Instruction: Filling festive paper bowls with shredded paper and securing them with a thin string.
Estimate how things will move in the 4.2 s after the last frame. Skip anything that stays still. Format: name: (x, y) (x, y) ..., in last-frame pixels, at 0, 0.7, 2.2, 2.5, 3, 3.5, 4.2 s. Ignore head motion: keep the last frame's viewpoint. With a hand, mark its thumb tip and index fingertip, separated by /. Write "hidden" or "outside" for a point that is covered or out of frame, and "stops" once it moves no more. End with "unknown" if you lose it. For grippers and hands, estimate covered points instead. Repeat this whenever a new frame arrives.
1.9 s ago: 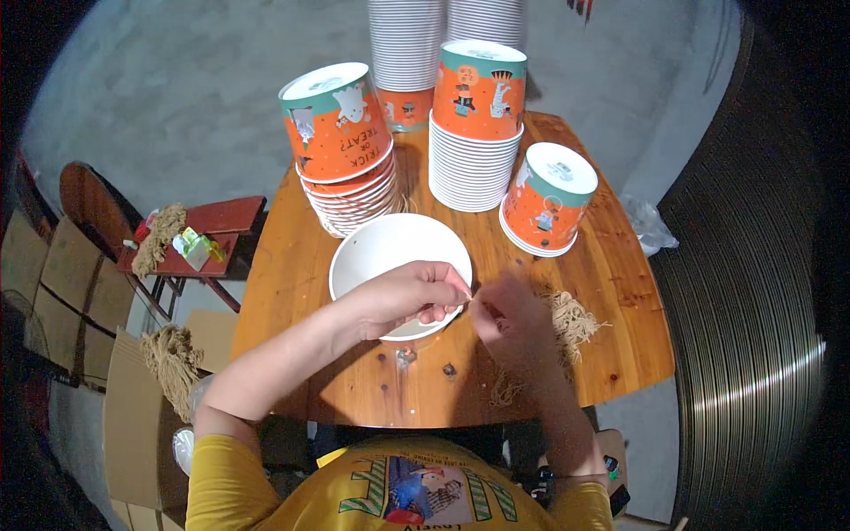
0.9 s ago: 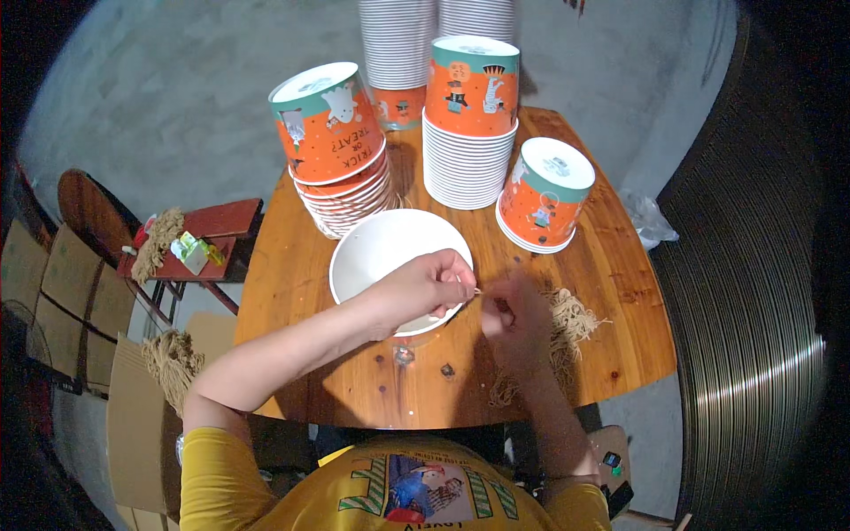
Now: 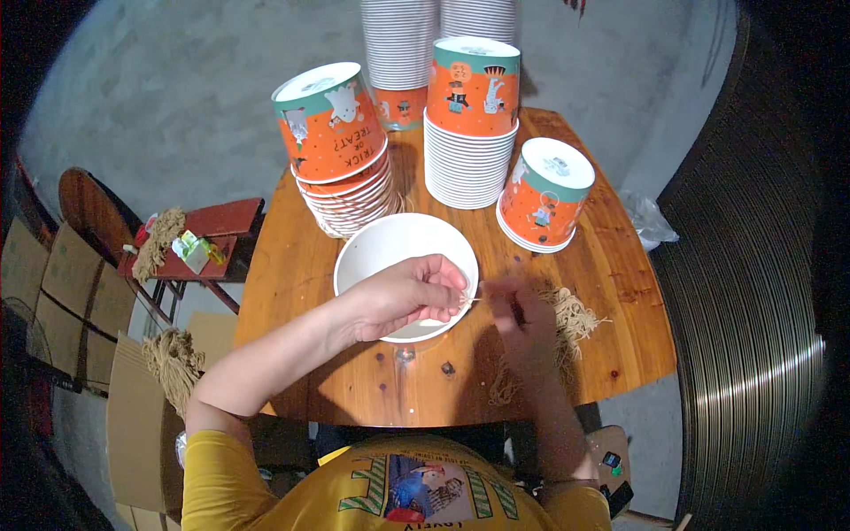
left hand: (457, 301)/(461, 287) (463, 297)/(466, 274) (467, 290)/(465, 269) (473, 301)/(471, 276) (454, 303)/(455, 294) (451, 303)/(457, 297) (442, 336)/(428, 315)
right hand: (494, 298)/(489, 288) (470, 297)/(479, 293) (479, 295)/(485, 287) (482, 295)/(483, 289) (481, 296)/(485, 289) (482, 299)/(487, 292) (495, 310)/(498, 304)

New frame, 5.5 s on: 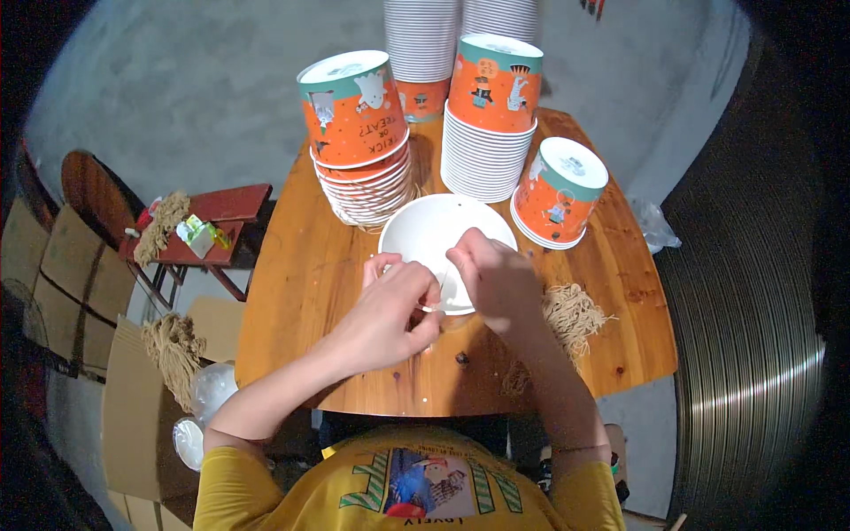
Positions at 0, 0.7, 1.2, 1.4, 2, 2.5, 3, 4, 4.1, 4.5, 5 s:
orange Halloween paper bucket with white inside: (445, 252) (418, 261) (406, 263) (413, 263) (415, 257) (421, 256) (421, 256) (413, 230) stops
thin tan string: (442, 283) (507, 227) (477, 236) (508, 225) (510, 232) (504, 281) (478, 267) (466, 270) (464, 271) (470, 290) (475, 269)
left hand: (433, 313)/(426, 303) (346, 274)/(355, 260) (487, 301)/(476, 274) (480, 311)/(478, 315) (486, 309)/(484, 313) (474, 275)/(475, 266) (477, 343)/(480, 336) (449, 318)/(443, 298) (458, 315)/(453, 297) (429, 336)/(426, 335) (416, 338)/(427, 308)
right hand: (455, 252)/(469, 254) (544, 209)/(532, 215) (500, 208)/(482, 209) (537, 209)/(519, 203) (537, 219)/(522, 214) (523, 250)/(517, 239) (476, 273)/(476, 250) (468, 279)/(458, 296) (464, 281)/(455, 297) (486, 273)/(475, 283) (438, 315)/(430, 306)

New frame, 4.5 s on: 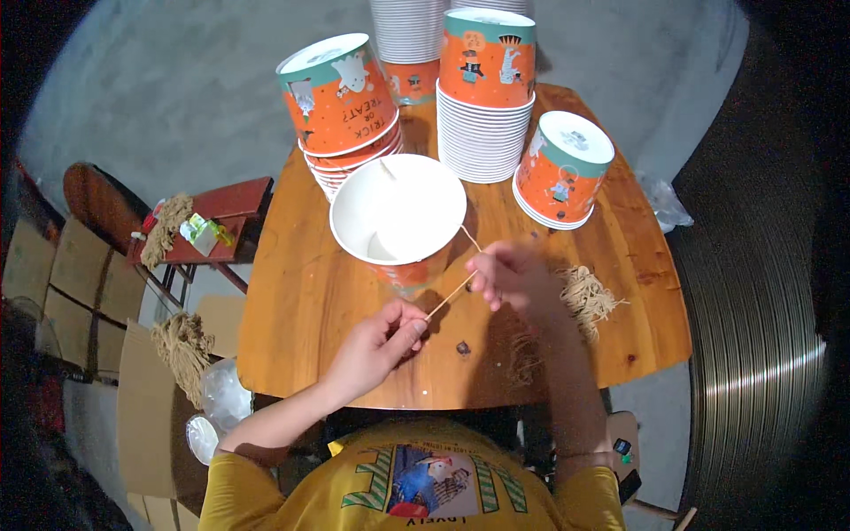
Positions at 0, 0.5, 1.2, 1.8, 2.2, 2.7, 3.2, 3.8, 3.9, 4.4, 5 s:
orange Halloween paper bucket with white inside: (398, 218) (398, 217) (398, 217) (392, 220) (391, 219) (396, 213) (351, 276) (357, 288) (361, 288) (365, 288) (367, 283)
thin tan string: (467, 276) (471, 254) (467, 249) (467, 244) (467, 243) (470, 236) (422, 243) (439, 263) (446, 270) (451, 271) (453, 258)
left hand: (425, 326)/(423, 325) (410, 328)/(419, 297) (405, 274)/(402, 259) (416, 273)/(419, 254) (416, 273)/(421, 250) (415, 251)/(421, 241) (420, 271)/(411, 280) (422, 248)/(418, 256) (432, 252)/(429, 258) (433, 275)/(439, 268) (423, 287)/(427, 266)
right hand: (483, 258)/(473, 268) (433, 304)/(425, 295) (443, 284)/(451, 285) (450, 283)/(458, 279) (443, 276)/(451, 274) (438, 268)/(445, 268) (431, 285)/(433, 285) (447, 291)/(453, 293) (454, 289)/(460, 290) (464, 279)/(473, 276) (466, 274)/(480, 266)

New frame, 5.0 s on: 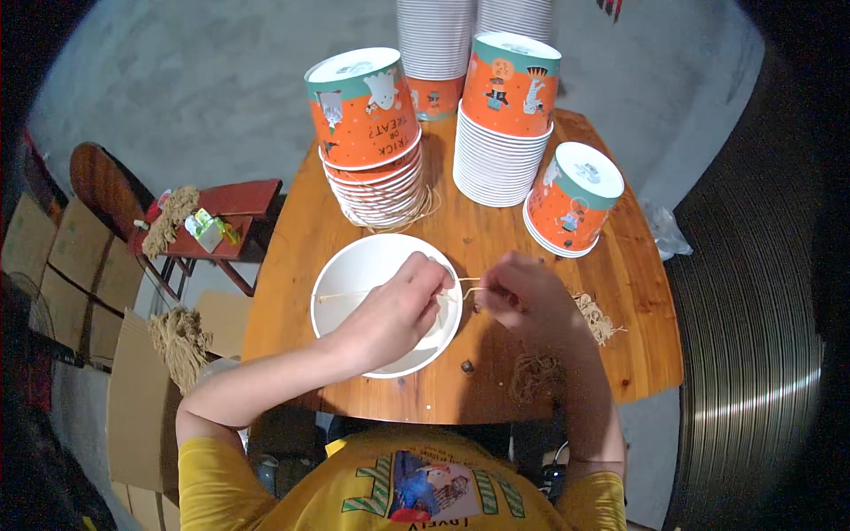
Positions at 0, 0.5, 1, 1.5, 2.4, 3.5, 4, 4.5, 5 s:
orange Halloween paper bucket with white inside: (382, 299) (383, 299) (403, 268) (419, 260) (427, 257) stops
thin tan string: (467, 281) (465, 289) (449, 306) (464, 306) (482, 276) (473, 302) (480, 297) (484, 289) (483, 291)
left hand: (436, 306)/(443, 287) (425, 313)/(418, 304) (458, 267)/(458, 288) (457, 304)/(461, 304) (478, 305)/(477, 306) (471, 295)/(478, 287) (465, 302)/(473, 288) (486, 305)/(486, 288) (487, 298)/(486, 281)
right hand: (479, 298)/(493, 291) (485, 301)/(496, 295) (461, 330)/(469, 330) (480, 322)/(486, 312) (493, 283)/(497, 276) (476, 309)/(483, 306) (475, 304)/(488, 298) (490, 299)/(491, 294) (496, 295)/(498, 288)

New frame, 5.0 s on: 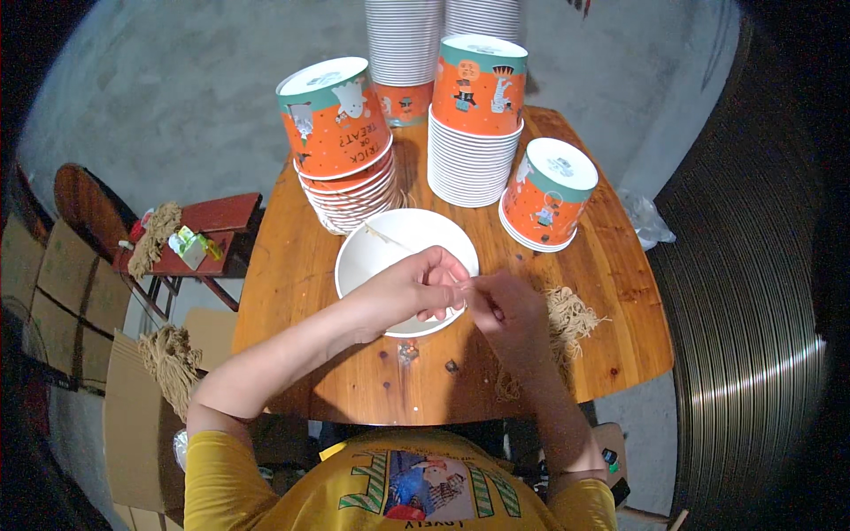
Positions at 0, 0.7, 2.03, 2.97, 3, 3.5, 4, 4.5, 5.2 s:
left hand: (463, 296)/(462, 280) (448, 302)/(453, 288) (446, 302)/(444, 294) (444, 302)/(443, 292) (444, 301)/(445, 291) (450, 304)/(457, 278) (460, 313)/(467, 284) (452, 309)/(452, 301) (468, 314)/(464, 310)
right hand: (473, 293)/(475, 286) (470, 304)/(471, 302) (465, 306)/(472, 301) (463, 304)/(470, 303) (464, 302)/(472, 301) (468, 304)/(472, 299) (471, 303)/(472, 299) (476, 299)/(480, 289) (475, 295)/(479, 288)

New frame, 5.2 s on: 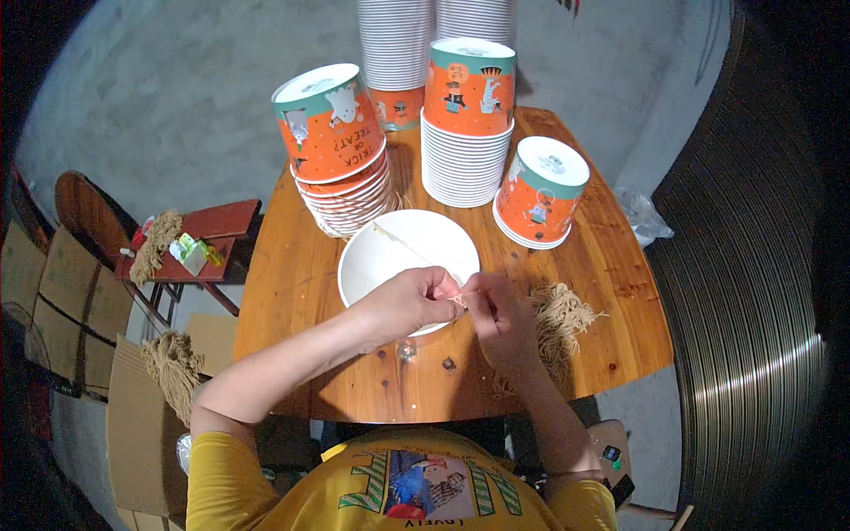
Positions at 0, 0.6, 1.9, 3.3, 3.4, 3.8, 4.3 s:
orange Halloween paper bucket with white inside: (408, 264) (410, 265) (414, 265) (428, 274) (427, 274) (417, 275) (407, 285)
thin tan string: (458, 299) (464, 297) (469, 291) (432, 289) (433, 294) (446, 277) (435, 249)
left hand: (462, 312)/(459, 308) (459, 306)/(458, 304) (458, 308)/(450, 311) (425, 310)/(415, 310) (425, 307)/(415, 310) (410, 332)/(404, 334) (371, 316)/(380, 305)
right hand: (469, 293)/(472, 285) (472, 299)/(475, 288) (484, 295)/(483, 284) (442, 290)/(443, 279) (441, 291)/(441, 281) (466, 260)/(463, 259) (470, 304)/(467, 293)

